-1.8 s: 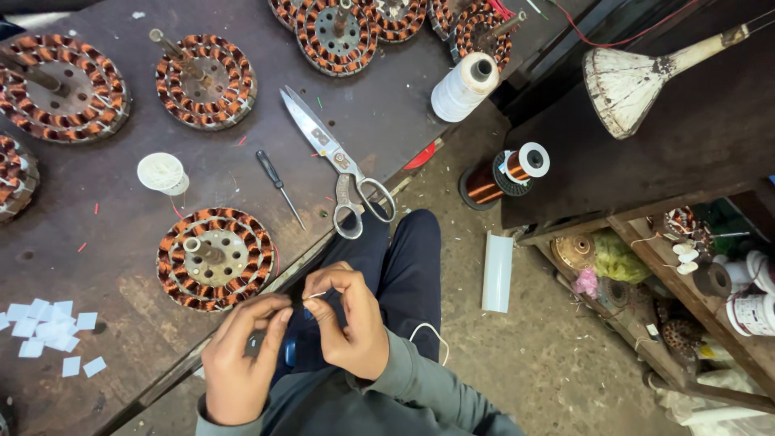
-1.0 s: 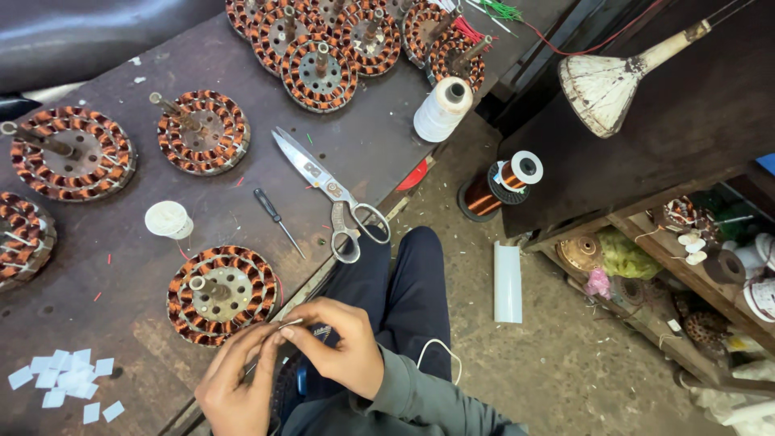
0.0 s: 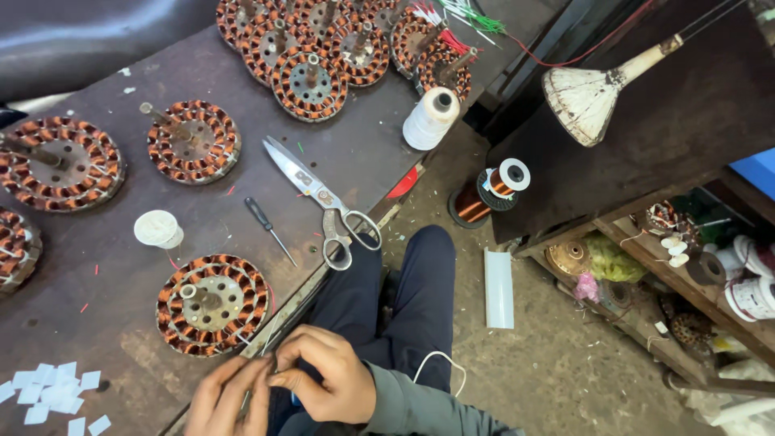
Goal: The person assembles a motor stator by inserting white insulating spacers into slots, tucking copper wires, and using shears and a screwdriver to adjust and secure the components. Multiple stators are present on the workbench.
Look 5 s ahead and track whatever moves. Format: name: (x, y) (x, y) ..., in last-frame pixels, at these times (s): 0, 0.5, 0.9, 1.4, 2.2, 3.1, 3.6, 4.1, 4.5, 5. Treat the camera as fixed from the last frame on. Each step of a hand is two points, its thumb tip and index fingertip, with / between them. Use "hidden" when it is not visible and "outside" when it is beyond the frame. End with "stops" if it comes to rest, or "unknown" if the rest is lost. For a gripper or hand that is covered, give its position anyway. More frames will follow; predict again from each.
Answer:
copper-wound motor stator: (212, 304) (212, 304) (212, 304) (212, 304) (212, 304) (231, 338) (226, 339) (222, 331) (229, 326) (228, 325)
thin white insulating sleeve: (266, 348) (240, 365) (256, 354) (263, 362) (263, 369) (266, 374) (260, 371) (262, 363) (271, 359) (277, 358)
left hand: (263, 374)/(256, 363) (256, 383)/(246, 375) (280, 408)/(266, 399) (275, 414)/(261, 405) (186, 381)/(146, 371) (211, 368)/(171, 352) (204, 367)/(165, 351) (205, 365)/(162, 354) (214, 359)/(171, 346) (211, 358)/(168, 346)
right hand: (273, 383)/(285, 368) (255, 381)/(251, 358) (259, 361)/(260, 349) (266, 363)/(262, 355) (266, 366)/(257, 363) (274, 372)/(265, 362) (267, 369)/(261, 362) (265, 365)/(261, 356) (275, 357)/(266, 352) (277, 358)/(272, 351)

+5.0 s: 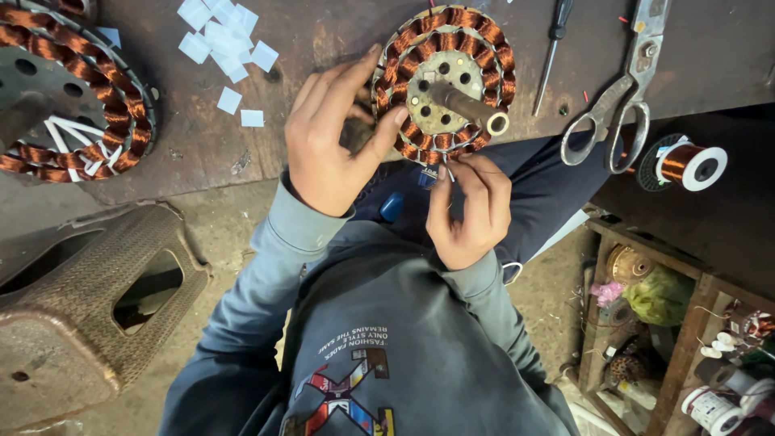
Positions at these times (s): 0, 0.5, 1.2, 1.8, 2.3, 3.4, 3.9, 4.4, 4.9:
black-handled screwdriver: (553, 45) (553, 45) (553, 45) (553, 45) (553, 45) (516, 210) (513, 213) (500, 212) (509, 189)
left hand: (399, 109)/(375, 49) (400, 111)/(377, 51) (396, 115)/(372, 58) (401, 118)/(379, 62) (376, 117)/(352, 73) (410, 138)/(375, 79) (411, 138)/(374, 82) (414, 139)/(377, 87) (415, 142)/(378, 87)
right hand: (446, 168)/(455, 161) (445, 169)/(456, 162) (446, 172)/(455, 160) (463, 177)/(469, 166) (545, 98)/(570, 105) (489, 188)/(511, 196) (492, 186)/(507, 200) (483, 179)/(490, 195) (490, 163)/(496, 177)

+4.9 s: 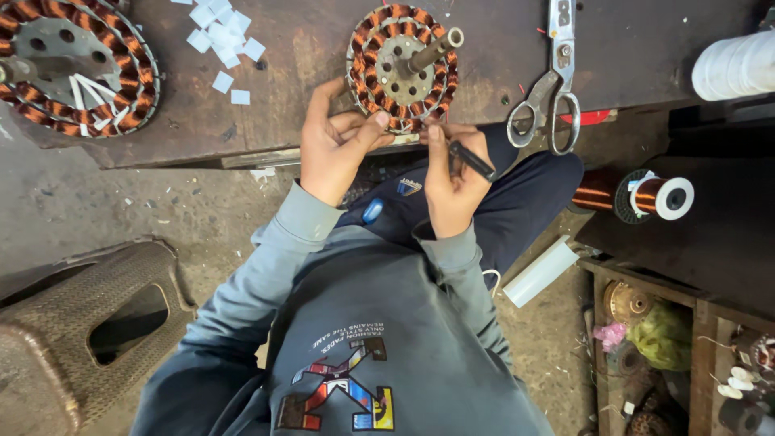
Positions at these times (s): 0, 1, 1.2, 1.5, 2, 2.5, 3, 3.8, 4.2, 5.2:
black-handled screwdriver: (455, 148) (462, 120) (445, 133) (444, 130) (452, 118) (453, 115) (514, 77) (487, 57) stops
left hand: (378, 120)/(348, 81) (369, 112)/(344, 73) (366, 111)/(345, 69) (367, 107)/(345, 69) (368, 103)/(356, 67) (371, 103)/(357, 66) (346, 87)/(328, 56) unknown
right hand: (439, 130)/(446, 142) (442, 133)/(444, 119) (420, 127)/(426, 115) (418, 125)/(424, 118) (421, 123)/(424, 110) (419, 128)/(424, 123) (493, 74)/(507, 60) (485, 105)/(499, 84) (511, 163)/(516, 156) (527, 186)/(533, 176)

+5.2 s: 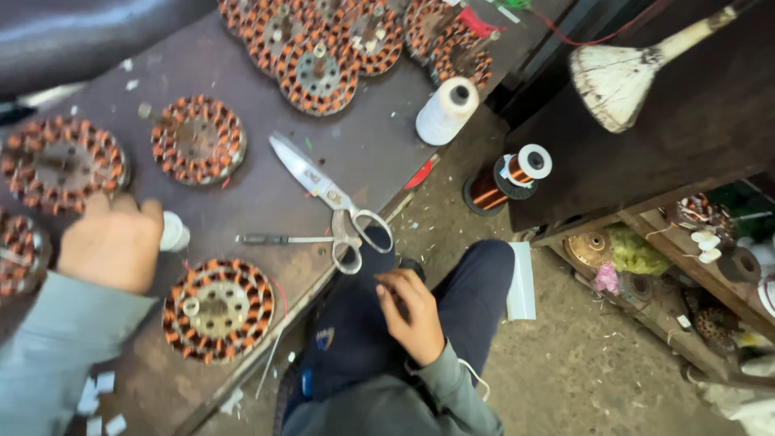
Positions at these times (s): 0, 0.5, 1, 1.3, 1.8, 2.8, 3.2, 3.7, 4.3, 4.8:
thin white insulating sleeve: hidden (259, 399) (314, 327) (325, 323) (325, 314) (300, 310) (293, 314) (288, 310) (278, 316) (277, 316)
left hand: (143, 228)/(140, 221) (245, 419)/(238, 403) (268, 352)/(253, 343) (241, 331)/(225, 327) (250, 347)/(237, 338) (280, 332)/(265, 324) (285, 335)/(260, 319) (270, 333)/(260, 323) (267, 332)/(250, 307) (263, 331)/(257, 315)
right hand: (381, 288)/(379, 278) (327, 363)/(318, 344) (326, 329)/(325, 318) (330, 330)/(329, 306) (327, 318)/(327, 308) (308, 316)/(307, 301) (301, 318)/(299, 302) (295, 317)/(293, 302) (282, 323)/(283, 312) (279, 324)/(278, 313)

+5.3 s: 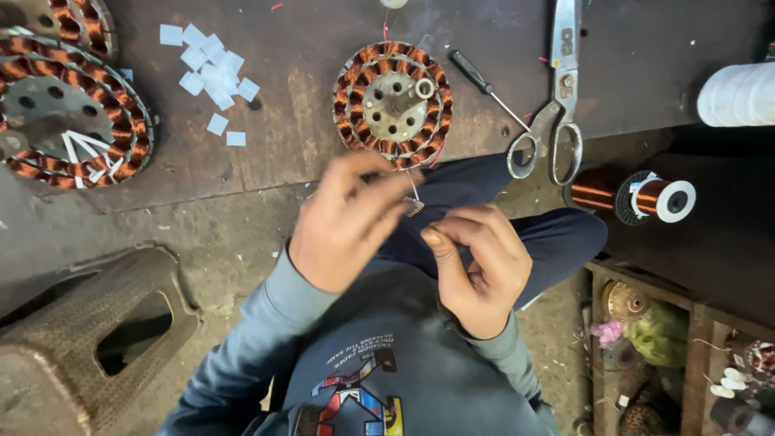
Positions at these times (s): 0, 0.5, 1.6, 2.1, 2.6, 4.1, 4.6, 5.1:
thin white insulating sleeve: (414, 188) (406, 184) (386, 154) (397, 165) (417, 167) (401, 158) (387, 162) (405, 174)
left hand: (399, 210)/(406, 181) (400, 222)/(405, 205) (387, 234)/(396, 217) (343, 126)/(303, 75) (356, 135)/(319, 86) (363, 139)/(328, 94) (358, 129)/(331, 82) (410, 200)/(423, 184)
right hand: (424, 227)/(443, 225) (397, 180)/(406, 160) (380, 157)/(387, 141) (388, 163)/(392, 151) (398, 160)/(407, 155) (400, 160)/(404, 146) (392, 173)/(403, 157) (441, 202)/(440, 198)

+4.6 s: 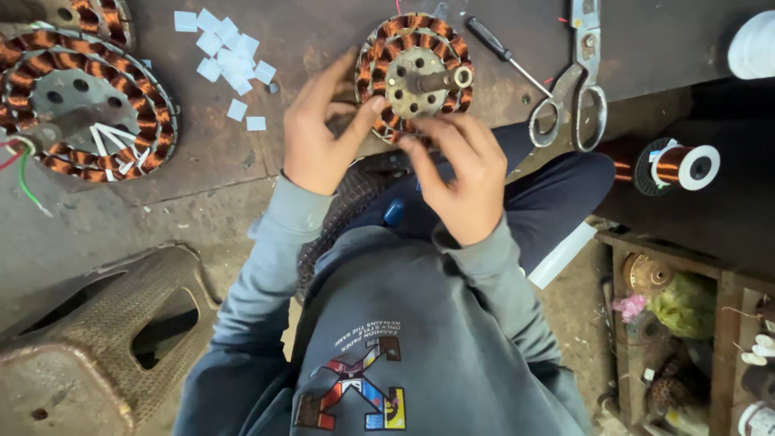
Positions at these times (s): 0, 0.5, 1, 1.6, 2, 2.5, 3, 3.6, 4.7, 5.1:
thin white insulating sleeve: (408, 133) (425, 147) hidden hidden hidden hidden hidden hidden hidden hidden
left hand: (377, 101)/(347, 53) (431, 173)/(443, 156) (390, 155)/(363, 136) (390, 155)/(356, 129) (392, 154)/(358, 128) (391, 178)/(382, 150) (411, 138)/(430, 137) (388, 147)/(389, 140) (364, 127)/(370, 122) (392, 152)/(390, 137)
right hand: (416, 142)/(426, 124) (465, 171)/(463, 167) (420, 144)/(422, 126) (398, 132)/(400, 121) (401, 130)/(403, 120) (403, 119)/(406, 109) (432, 127)/(438, 129) (432, 131)/(442, 134) (404, 178)/(419, 180) (436, 146)/(439, 138)

